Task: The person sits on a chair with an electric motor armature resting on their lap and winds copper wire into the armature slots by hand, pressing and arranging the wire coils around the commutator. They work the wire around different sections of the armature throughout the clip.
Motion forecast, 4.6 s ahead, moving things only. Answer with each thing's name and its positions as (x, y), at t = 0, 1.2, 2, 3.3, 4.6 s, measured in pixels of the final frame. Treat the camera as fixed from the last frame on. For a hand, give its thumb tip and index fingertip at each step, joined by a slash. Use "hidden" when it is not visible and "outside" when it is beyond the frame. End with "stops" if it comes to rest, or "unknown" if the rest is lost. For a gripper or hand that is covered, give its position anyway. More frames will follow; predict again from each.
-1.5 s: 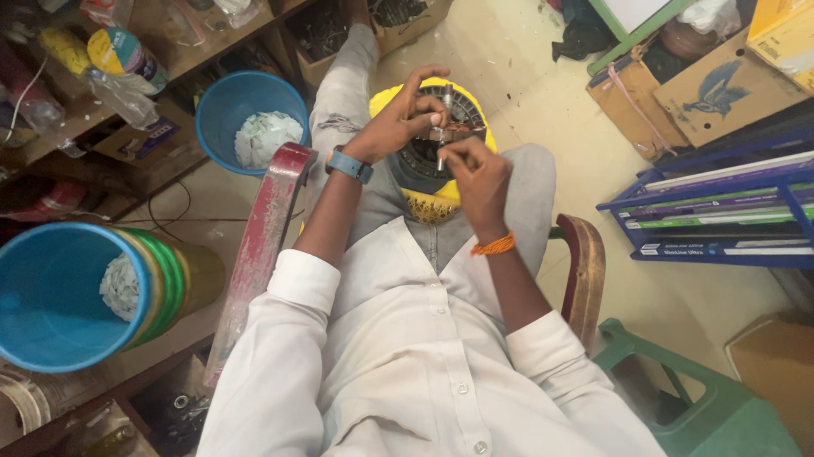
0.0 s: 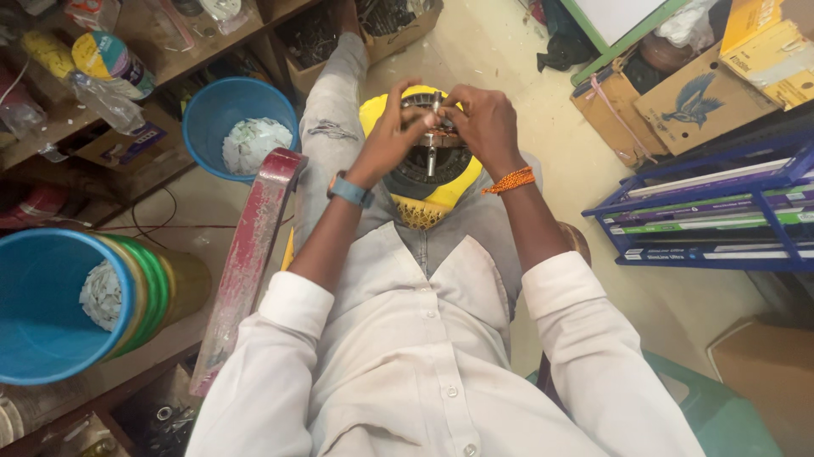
thin copper wire: (440, 112) (455, 176) (439, 126) (472, 172) (436, 171)
left hand: (435, 119)/(420, 79) (437, 156)/(441, 132) (436, 145)/(421, 80) (434, 160)/(443, 126) (434, 141)/(450, 106)
right hand: (443, 109)/(448, 105) (458, 176)/(462, 179) (444, 125)/(447, 119) (478, 171)/(478, 169) (440, 174)/(445, 176)

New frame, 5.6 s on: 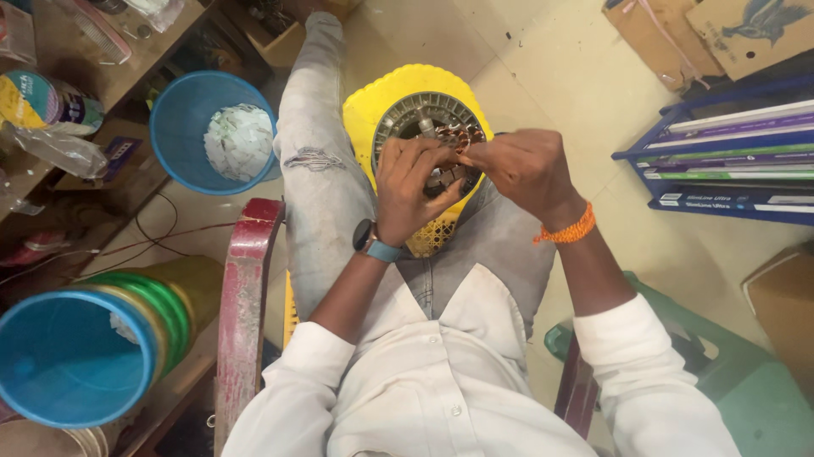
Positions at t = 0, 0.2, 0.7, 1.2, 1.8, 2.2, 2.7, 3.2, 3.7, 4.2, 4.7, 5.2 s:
thin copper wire: (458, 155) (441, 149) (441, 200) (486, 184) (440, 144) (445, 191) (451, 202) (475, 198) (457, 157) (428, 139) (441, 205) (480, 175)
left hand: (456, 182)/(447, 153) (448, 174)/(408, 99) (433, 177)/(445, 123) (454, 183)/(455, 153) (453, 189)/(404, 104) (434, 174)/(415, 99) (441, 184)/(448, 145) (444, 186)/(449, 160) (442, 185)/(450, 160) (436, 184)/(401, 100) (432, 174)/(436, 148) (451, 185)/(446, 158)
right hand: (468, 159)/(471, 155) (447, 152)/(455, 143) (446, 207)/(451, 209) (492, 187)/(497, 184) (447, 142)/(455, 135) (449, 193)/(457, 192) (455, 207)/(458, 216) (478, 201)/(479, 200) (460, 153)/(467, 147) (431, 139)/(442, 134) (445, 211)/(449, 214) (488, 174)/(494, 173)

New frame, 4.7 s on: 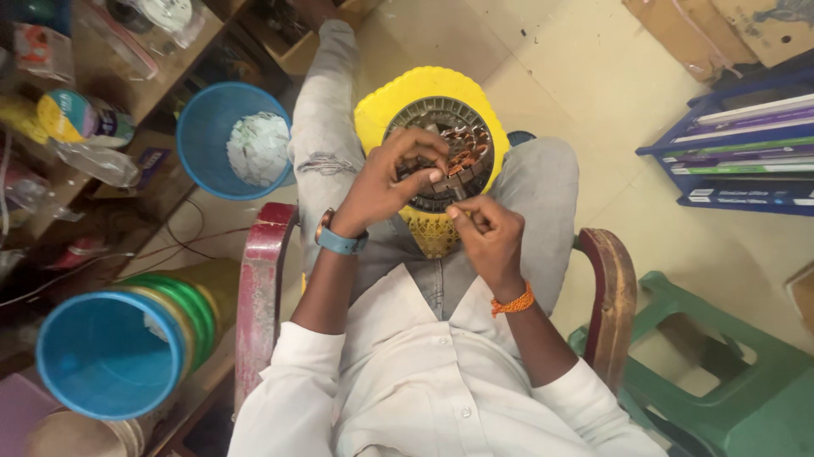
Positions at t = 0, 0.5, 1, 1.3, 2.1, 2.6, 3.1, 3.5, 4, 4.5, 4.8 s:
thin copper wire: (450, 204) (487, 173) (473, 172) (448, 148) (443, 208) (493, 183) (456, 149) (456, 166) (458, 201) (489, 167) (458, 138)
left hand: (439, 174)/(442, 147) (459, 183)/(452, 157) (464, 183)/(452, 160) (464, 183)/(448, 156) (436, 173)/(426, 118) (467, 181)/(457, 159) (468, 184)/(445, 152) (450, 172)/(434, 89) (444, 181)/(454, 139) (464, 182)/(460, 160) (465, 182)/(459, 161)
right hand: (454, 210)/(459, 213) (495, 172)/(501, 170) (479, 171)/(484, 167) (459, 145)/(460, 141) (447, 212)/(451, 215) (498, 185)/(504, 185) (462, 149)/(465, 145) (458, 164)/(468, 161) (460, 204)/(463, 210) (492, 165)/(500, 163) (463, 137)/(473, 133)

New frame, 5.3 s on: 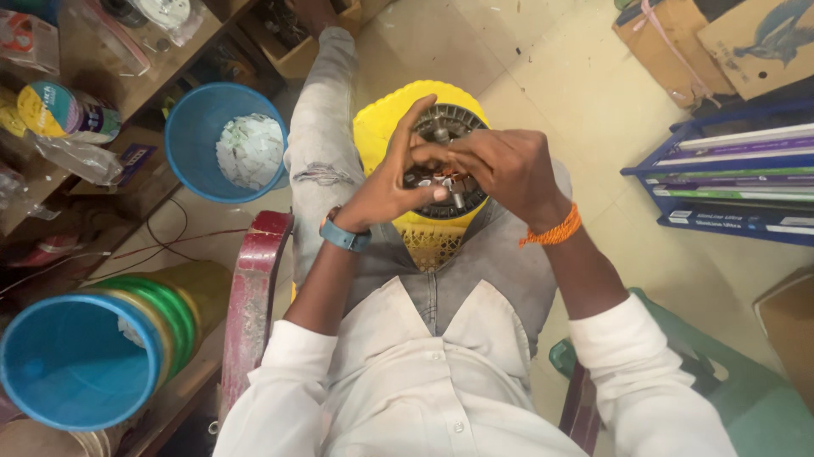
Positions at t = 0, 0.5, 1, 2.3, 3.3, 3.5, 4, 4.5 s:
thin copper wire: (449, 154) (452, 214) (489, 200) (485, 245) (453, 165) (456, 203) (490, 207) (482, 181)
left hand: (447, 195)/(427, 100) (448, 188)/(463, 143) (465, 193)/(469, 171) (469, 208)/(472, 154) (454, 185)/(433, 107) (450, 188)/(444, 121) (470, 218)/(466, 179) (473, 199)/(455, 183)
right hand: (450, 155)/(463, 152) (453, 220)/(457, 224) (495, 197)/(505, 201) (490, 248)/(499, 249) (460, 162)/(471, 161) (462, 206)/(468, 206) (493, 209)/(493, 214) (488, 178)/(493, 177)

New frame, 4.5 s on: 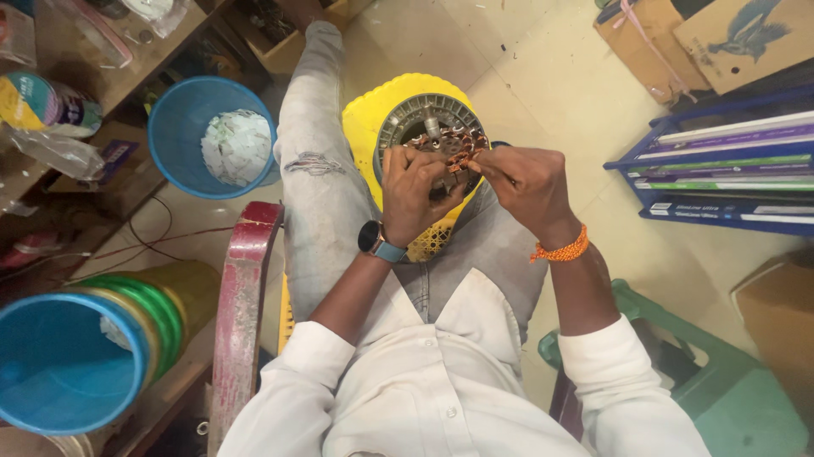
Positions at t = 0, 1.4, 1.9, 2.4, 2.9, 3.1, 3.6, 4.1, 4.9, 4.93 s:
thin copper wire: (469, 164) (488, 187) (458, 148) (439, 157) (464, 200) (490, 188) (464, 161) (447, 149) (469, 207) (474, 204)
left hand: (461, 184)/(443, 166) (447, 188)/(450, 162) (452, 184)/(449, 159) (440, 170)/(423, 95) (453, 204)/(452, 159) (462, 183)/(461, 159) (463, 181)/(457, 159) (457, 166)/(415, 81) (460, 198)/(458, 151) (458, 194)/(457, 153)
right hand: (475, 161)/(480, 160) (493, 189)/(495, 183) (463, 144)/(466, 138) (445, 158)/(452, 156) (464, 200)/(467, 203) (497, 191)/(502, 190) (469, 160)/(483, 158) (451, 147)/(464, 141) (466, 207)/(467, 212) (473, 204)/(474, 207)

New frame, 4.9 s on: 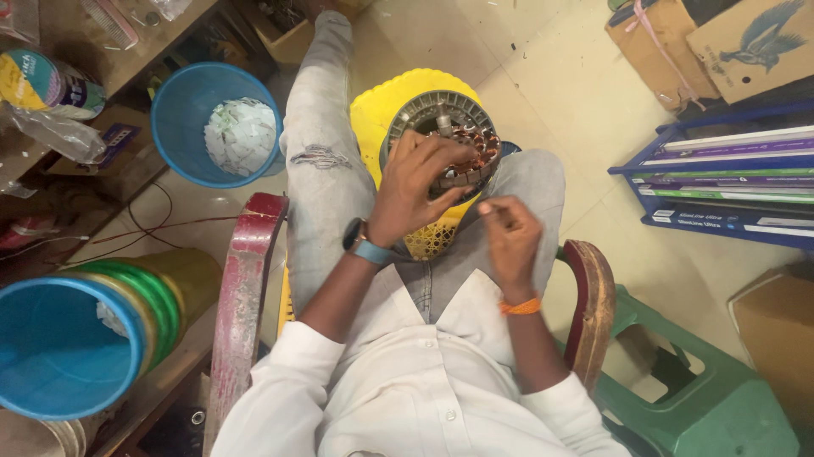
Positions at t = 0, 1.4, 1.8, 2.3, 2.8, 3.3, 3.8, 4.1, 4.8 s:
motor armature with copper coils and steel shaft: (452, 154) (452, 156) (446, 149) (442, 144) (442, 135) (446, 143) (449, 150) stops
thin copper wire: (481, 203) (449, 191) (467, 195) (466, 163) (466, 155) (473, 178) (499, 168) (493, 135) (452, 142)
left hand: (467, 193)/(468, 151) (447, 172)/(456, 130) (460, 191)/(449, 149) (446, 161)/(453, 134) (445, 141)/(450, 116) (451, 164)/(456, 126) (459, 164)/(455, 138) (462, 164)/(453, 138) (442, 137)/(450, 96)
right hand: (480, 203)/(481, 206) (451, 197)/(456, 197) (468, 199)/(471, 206) (468, 173)/(468, 167) (481, 165)/(470, 165) (476, 180)/(474, 178) (507, 171)/(511, 165) (498, 132)/(504, 126) (458, 142)/(466, 141)

